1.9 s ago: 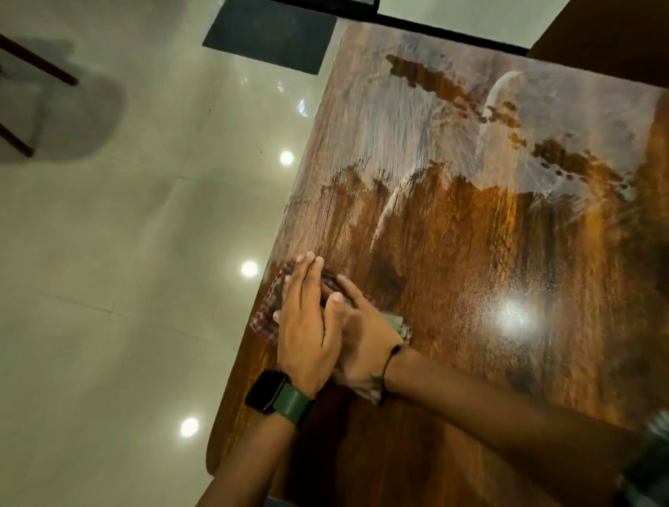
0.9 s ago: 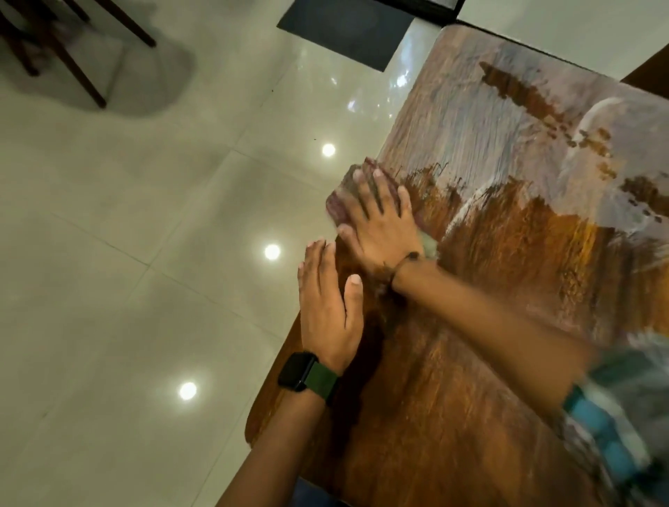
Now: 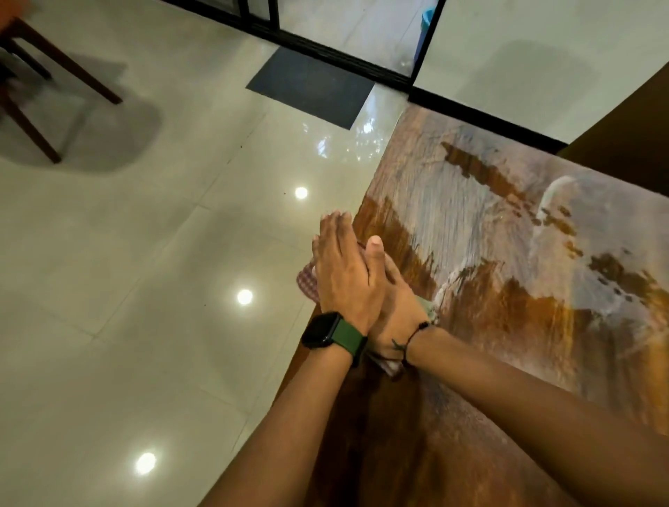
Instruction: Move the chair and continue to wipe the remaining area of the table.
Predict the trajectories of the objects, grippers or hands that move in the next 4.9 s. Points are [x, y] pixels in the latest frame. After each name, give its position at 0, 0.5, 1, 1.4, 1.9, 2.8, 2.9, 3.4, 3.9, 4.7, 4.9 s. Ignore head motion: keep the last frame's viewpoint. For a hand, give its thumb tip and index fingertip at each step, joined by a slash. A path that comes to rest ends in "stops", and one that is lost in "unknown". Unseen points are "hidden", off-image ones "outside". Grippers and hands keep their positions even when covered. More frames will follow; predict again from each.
red checkered cloth: [368, 303] [401, 234] [405, 201] [435, 271] [442, 345] [478, 257] [442, 306] [580, 325] [518, 300] [612, 307] [648, 312]
left hand: [371, 237]/[342, 209] [385, 248]/[357, 214] [402, 254]/[374, 215] [418, 268]/[392, 220] [418, 271]/[391, 220] [412, 270]/[387, 226] [410, 260]/[387, 222] [557, 247]/[541, 223] [550, 250]/[531, 216] [556, 245]/[530, 209] [563, 246]/[534, 207]
right hand: [361, 311]/[362, 256] [376, 226]/[377, 190] [383, 200]/[382, 168] [399, 270]/[396, 229] [399, 342]/[390, 302] [454, 244]/[462, 210] [414, 299]/[418, 256] [579, 286]/[602, 265] [499, 271]/[529, 232] [584, 266]/[602, 235] [638, 270]/[663, 248]

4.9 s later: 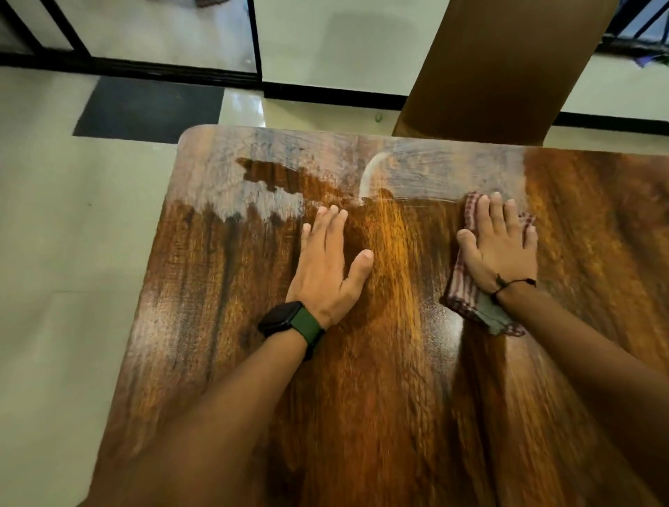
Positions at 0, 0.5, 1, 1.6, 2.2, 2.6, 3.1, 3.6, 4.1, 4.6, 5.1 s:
red checkered cloth: [489, 266] [485, 259] [355, 270] [509, 189] [446, 206] [429, 176] [420, 176] [390, 194] [315, 190] [281, 254] [249, 265]
left hand: [366, 249]/[341, 206] [358, 245]/[334, 204] [358, 246]/[327, 200] [463, 186]/[427, 145] [460, 180]/[423, 138] [458, 174]/[417, 132] [339, 175]/[298, 141] [295, 197]/[262, 157] [280, 187]/[251, 154] [191, 200]/[152, 168] [134, 212]/[117, 179]
right hand: [465, 230]/[483, 196] [452, 224]/[458, 189] [325, 239]/[323, 199] [496, 159]/[507, 134] [419, 181]/[418, 145] [432, 164]/[432, 138] [392, 149]/[397, 117] [358, 173]/[358, 136] [277, 181]/[261, 145] [238, 265]/[208, 236] [208, 278]/[183, 258]

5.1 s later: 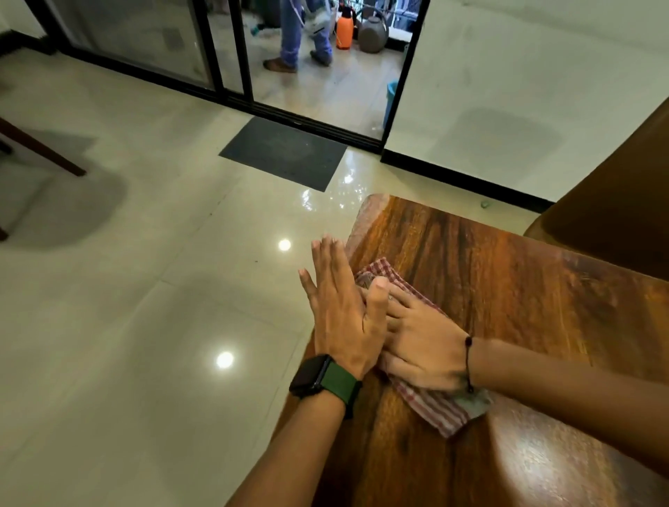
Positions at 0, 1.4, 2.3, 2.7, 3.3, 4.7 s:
red checkered cloth: [416, 347] [659, 348] [646, 449] [346, 429] outside outside
left hand: [381, 283]/[336, 232] [481, 307]/[444, 251] [454, 394]/[423, 328] [357, 447]/[337, 368] outside outside
right hand: [372, 348]/[345, 315] [629, 298]/[647, 276] [614, 394]/[645, 361] [302, 423]/[312, 354] outside/[524, 451] outside

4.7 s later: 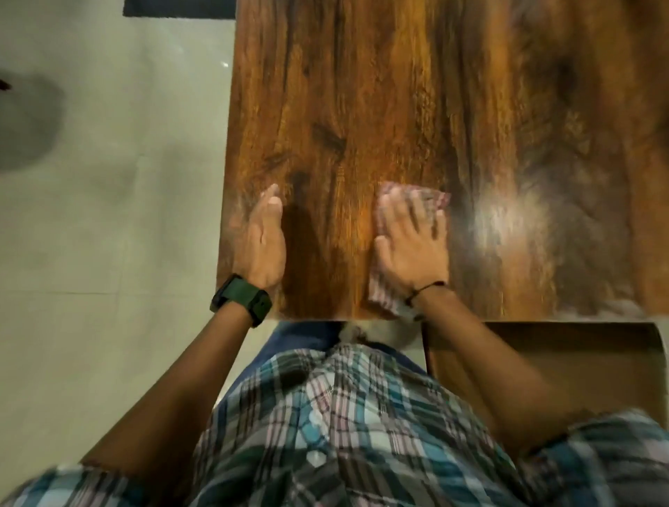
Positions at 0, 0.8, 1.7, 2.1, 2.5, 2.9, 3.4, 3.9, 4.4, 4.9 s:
red checkered cloth: [409, 249] [360, 275] [627, 276] [545, 265] [595, 263] [651, 262] outside outside outside outside
left hand: [269, 196]/[275, 181] [278, 288]/[287, 263] [484, 314]/[474, 275] [542, 356]/[530, 305] [565, 348]/[555, 305] [625, 356]/[607, 300] outside outside outside outside
right hand: [378, 236]/[383, 196] [326, 267]/[323, 229] [601, 251]/[613, 217] [518, 245]/[535, 209] [571, 241]/[583, 206] [634, 240]/[657, 226] outside outside outside outside

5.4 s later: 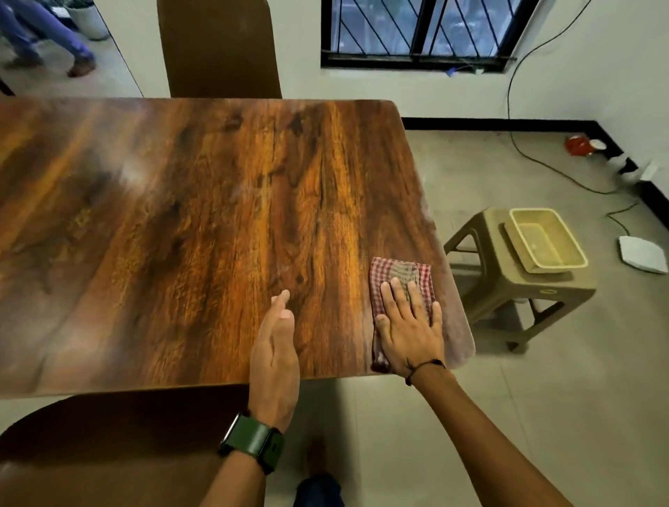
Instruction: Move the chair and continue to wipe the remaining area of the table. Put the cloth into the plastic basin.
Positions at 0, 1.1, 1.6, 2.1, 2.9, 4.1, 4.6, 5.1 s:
red checkered cloth: [403, 312] [390, 274] [395, 163] [397, 169] [341, 117] [248, 208] [379, 232] [493, 283]
left hand: [290, 305]/[289, 284] [308, 214]/[311, 207] unknown
right hand: [382, 312]/[385, 282] [367, 280]/[372, 251] [379, 165]/[381, 148] [383, 176]/[382, 153] [327, 115]/[326, 105] [231, 217]/[223, 225] [391, 195]/[360, 206] [516, 230]/[504, 206]

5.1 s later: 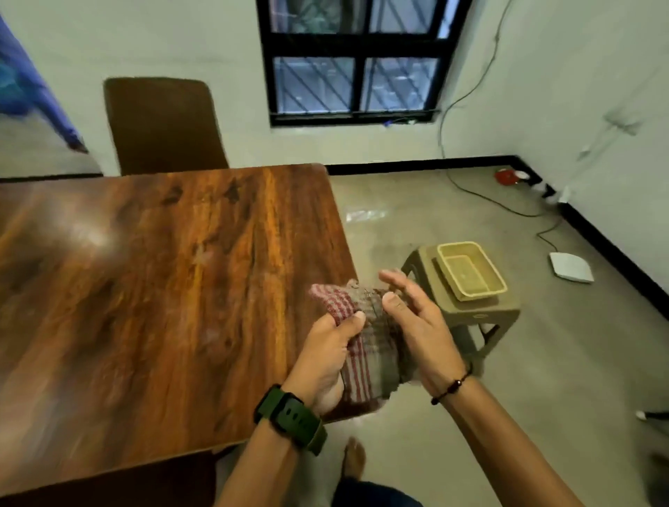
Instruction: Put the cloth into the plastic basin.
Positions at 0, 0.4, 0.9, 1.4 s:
red checkered cloth: [364, 340] [476, 344] [538, 277] [482, 243]
left hand: [362, 311]/[374, 300] [477, 327]/[487, 312] [534, 270]/[537, 266] [490, 249]/[479, 234]
right hand: [376, 294]/[371, 272] [482, 335]/[484, 321] [543, 280]/[540, 268] [498, 259]/[486, 248]

